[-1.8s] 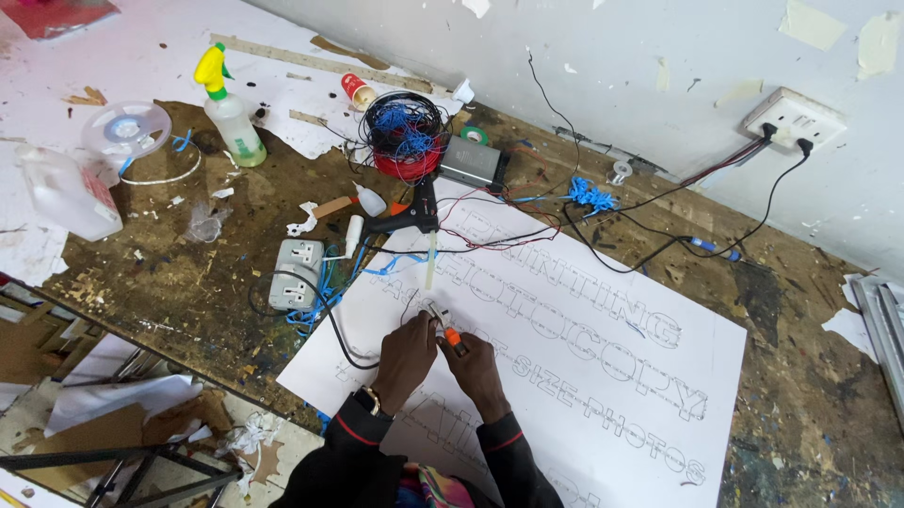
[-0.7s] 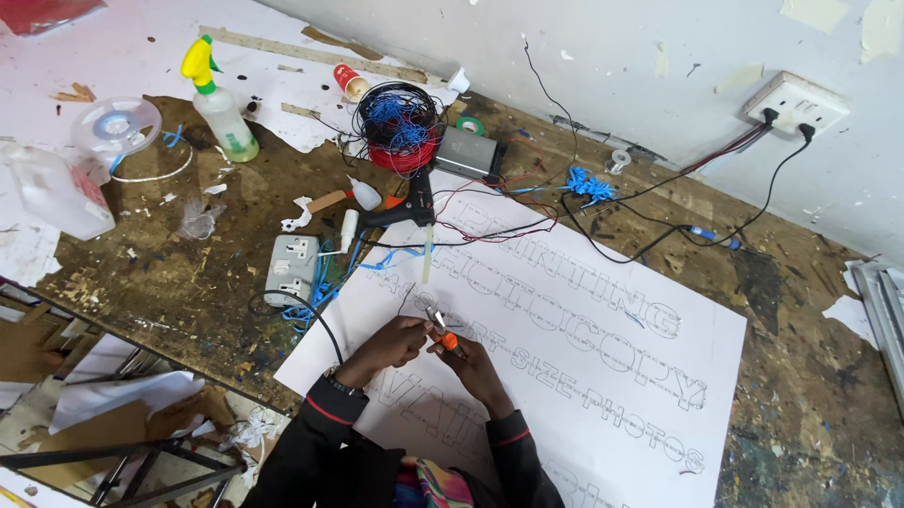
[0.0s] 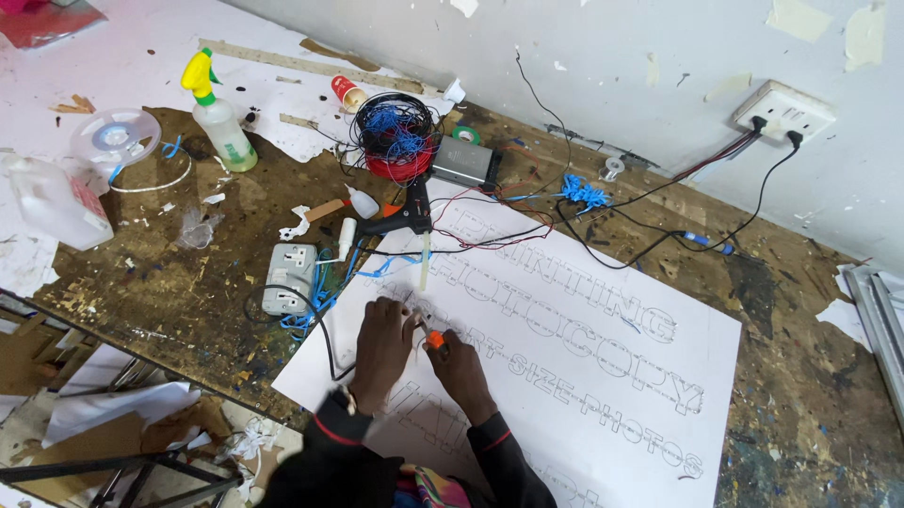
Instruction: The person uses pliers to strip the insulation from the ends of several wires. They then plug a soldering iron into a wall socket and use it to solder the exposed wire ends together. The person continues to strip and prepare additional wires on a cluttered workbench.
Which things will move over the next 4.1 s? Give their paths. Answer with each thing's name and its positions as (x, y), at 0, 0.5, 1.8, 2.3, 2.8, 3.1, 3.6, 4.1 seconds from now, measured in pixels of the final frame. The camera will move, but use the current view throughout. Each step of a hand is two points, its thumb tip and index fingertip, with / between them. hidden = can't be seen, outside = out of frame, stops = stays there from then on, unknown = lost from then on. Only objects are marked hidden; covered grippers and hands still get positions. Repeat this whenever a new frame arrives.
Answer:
orange-handled pliers: (434, 337) (420, 273) (343, 236) (392, 293) stops
grey power supply box: (465, 162) (465, 162) (465, 162) (456, 147) (465, 146) (459, 150) (717, 382) hidden
red and black lead wires: (486, 230) (486, 230) (486, 230) (486, 230) (467, 219) (470, 233) (579, 290) (647, 296)
black extension socket cable: (314, 310) (312, 284) hidden (272, 254) (274, 255) (275, 257) (284, 268) (285, 267)
left hand: (416, 318)/(408, 325) (338, 254)/(378, 258) (269, 225)/(286, 249) (307, 261)/(332, 275) (314, 269)/(340, 282) (305, 271)/(333, 283) stops
right hand: (428, 354)/(439, 358) (410, 287)/(424, 272) (316, 235)/(348, 235) (455, 114)/(472, 128) (453, 138)/(479, 132) (470, 153)/(501, 145) (711, 384)/(707, 375) (672, 430)/(687, 403)

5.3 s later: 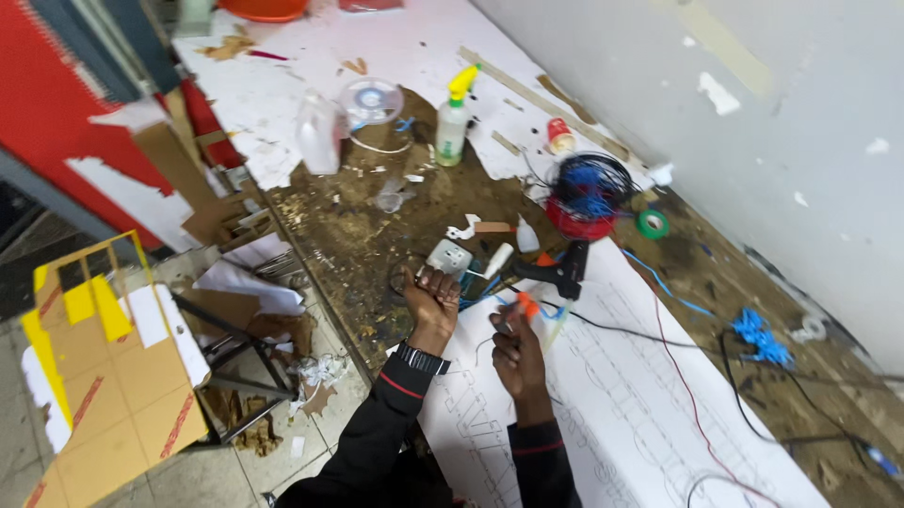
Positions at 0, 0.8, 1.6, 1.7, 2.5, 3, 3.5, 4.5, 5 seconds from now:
orange-handled pliers: (524, 305) (464, 291) (532, 244) (523, 240) (562, 344) (587, 412) stops
black extension socket cable: (398, 282) (383, 274) (414, 277) (418, 277) (448, 271) (458, 286) (461, 284) (471, 292) (481, 298)
left hand: (398, 262)/(423, 282) (392, 243)/(429, 266) (501, 227)/(507, 240) (540, 258)/(530, 254) (511, 299)/(522, 317) (513, 328)/(515, 340) (512, 330)/(520, 344) (520, 344)/(525, 355) (568, 384)/(569, 375)
right hand: (516, 309)/(499, 308) (458, 310)/(460, 297) (529, 248)/(537, 252) (531, 258)/(544, 268) (579, 370)/(581, 358) (551, 370)/(542, 366) (554, 363)/(544, 356) (552, 363)/(544, 366) (573, 376)/(568, 376)

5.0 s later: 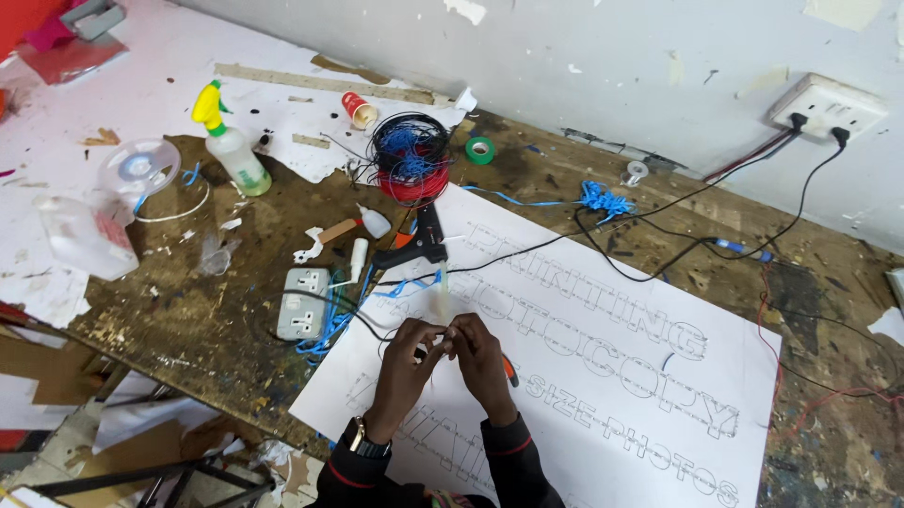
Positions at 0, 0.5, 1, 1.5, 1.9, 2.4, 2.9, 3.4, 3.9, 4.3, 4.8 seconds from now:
red and black lead wires: (784, 367) (784, 367) outside (878, 393) (856, 368) (879, 341) outside (898, 307) (873, 299) (846, 283) outside
black extension socket cable: (346, 309) (313, 291) stops
left hand: (446, 348)/(446, 338) (463, 298)/(464, 299) (529, 344)/(528, 343) (712, 392)/(706, 385) (727, 346)/(713, 334) (805, 312)/(768, 287) (813, 260)/(794, 250) (822, 234)/(811, 238) (689, 136)/(690, 145) (701, 214)/(702, 214) (692, 364)/(685, 383)
right hand: (451, 335)/(447, 338) (616, 287)/(618, 279) outside (865, 346)/(862, 358) (844, 391)/(836, 382) outside (845, 309)/(828, 334) (813, 278)/(797, 302) (841, 275)/(833, 276) (708, 302)/(698, 315) (732, 367)/(721, 398)

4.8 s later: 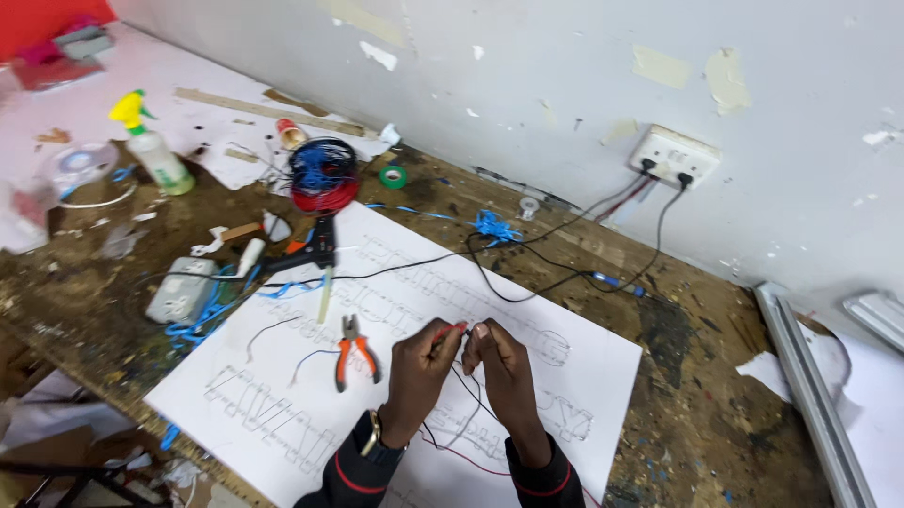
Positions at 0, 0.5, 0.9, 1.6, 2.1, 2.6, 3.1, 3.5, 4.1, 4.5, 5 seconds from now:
orange-handled pliers: (353, 347) (347, 345) (359, 320) (416, 340) (420, 330) (420, 338) (425, 341) (423, 344) (421, 345) (419, 343) (424, 353)
red and black lead wires: (466, 409) (389, 445) (382, 436) (408, 420) (401, 424) (412, 430) stops
left hand: (458, 335)/(454, 355) (330, 391)/(339, 394) (344, 367)/(354, 369) (384, 335)/(395, 337) (379, 327)/(394, 323) (381, 354)/(391, 358) (380, 358)/(396, 363) (387, 358)/(402, 363) (389, 356)/(403, 361) (381, 355)/(394, 364) (377, 368)/(390, 374)
right hand: (478, 333)/(471, 365) (333, 381)/(352, 380) (357, 333)/(351, 330) (403, 353)/(414, 364) (409, 347)/(423, 356) (411, 357)/(425, 366) (419, 362)/(420, 346) (419, 362)/(416, 345) (412, 362)/(416, 355) (405, 357)/(425, 362) (422, 373)/(419, 360)

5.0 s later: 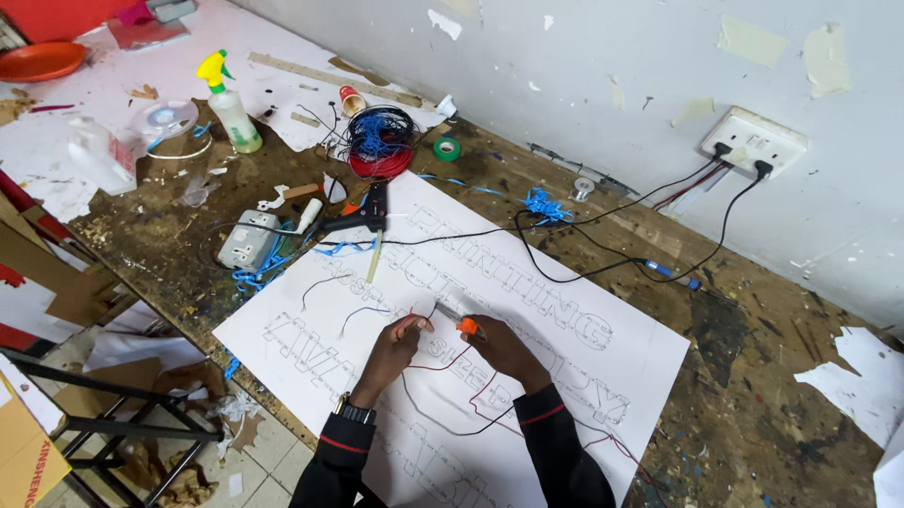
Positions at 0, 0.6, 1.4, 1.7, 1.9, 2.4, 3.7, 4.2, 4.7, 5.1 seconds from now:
orange-handled pliers: (465, 323) (467, 322) (467, 323) (467, 324) (467, 328) (483, 306) (477, 322) (479, 310) (488, 317) (488, 320)
red and black lead wires: (452, 392) (453, 394) (452, 396) (453, 392) (453, 387) (458, 378) (463, 380) (471, 372) (472, 381) (474, 384)
left hand: (421, 330)/(433, 337) (428, 329)/(440, 335) (427, 335)/(436, 342) (422, 329)/(435, 334) (415, 322)/(429, 328) (414, 302)/(422, 308) (443, 308)/(446, 312) (448, 308)/(462, 322) (448, 314)/(463, 323) (449, 315)/(464, 327)
right hand: (464, 339)/(461, 327) (462, 334)/(459, 326) (463, 338)/(467, 333) (464, 339)/(464, 328) (466, 343)/(461, 327) (469, 322)/(475, 314) (475, 344)/(485, 349) (474, 324)/(477, 332) (479, 335)/(481, 331) (479, 333)/(487, 334)

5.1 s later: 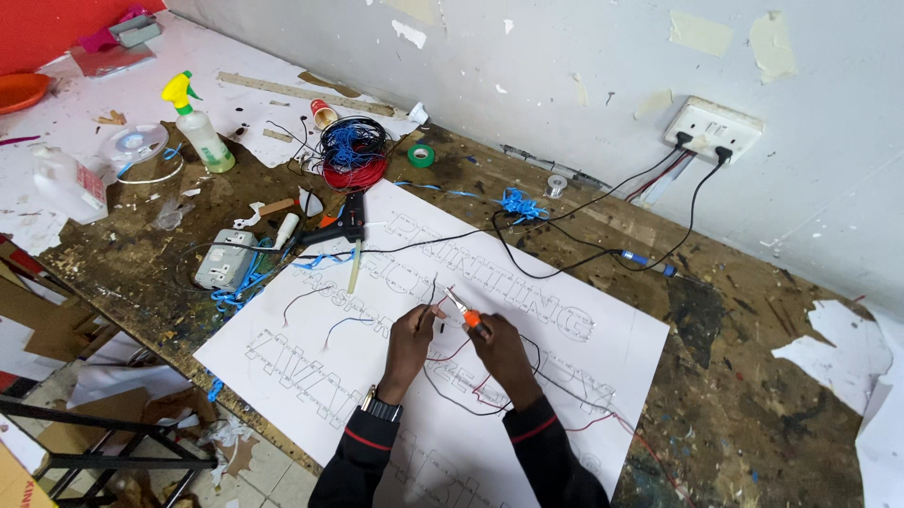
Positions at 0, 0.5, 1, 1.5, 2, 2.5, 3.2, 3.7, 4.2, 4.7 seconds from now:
orange-handled pliers: (470, 317) (497, 307) (684, 290) (673, 327) stops
red and black lead wires: (459, 381) (475, 372) (589, 286) (644, 268) (652, 264) (660, 260) (659, 273) (664, 264) (657, 264) (660, 273)
black two-pin soldering iron plug with cord: (723, 154) (723, 154) (723, 154) (723, 154) (723, 154) (737, 155) (746, 162) (744, 169) (757, 169) (753, 170)
left hand: (430, 315)/(445, 326) (447, 307)/(459, 318) (607, 192)/(615, 206) (656, 151)/(667, 164) (699, 159)/(710, 163) (711, 158)/(723, 161) (708, 172)/(721, 169) (729, 154)/(738, 161) (706, 161)/(712, 186) (729, 160)/(722, 165)
right hand: (462, 330)/(470, 331) (493, 331)/(500, 329) (669, 292)/(673, 274) (675, 331)/(686, 335) (723, 175)/(715, 193) (737, 160)/(724, 174) (751, 167)/(738, 185) (736, 168)/(728, 187) (730, 165)/(747, 183) (729, 165)/(746, 181)

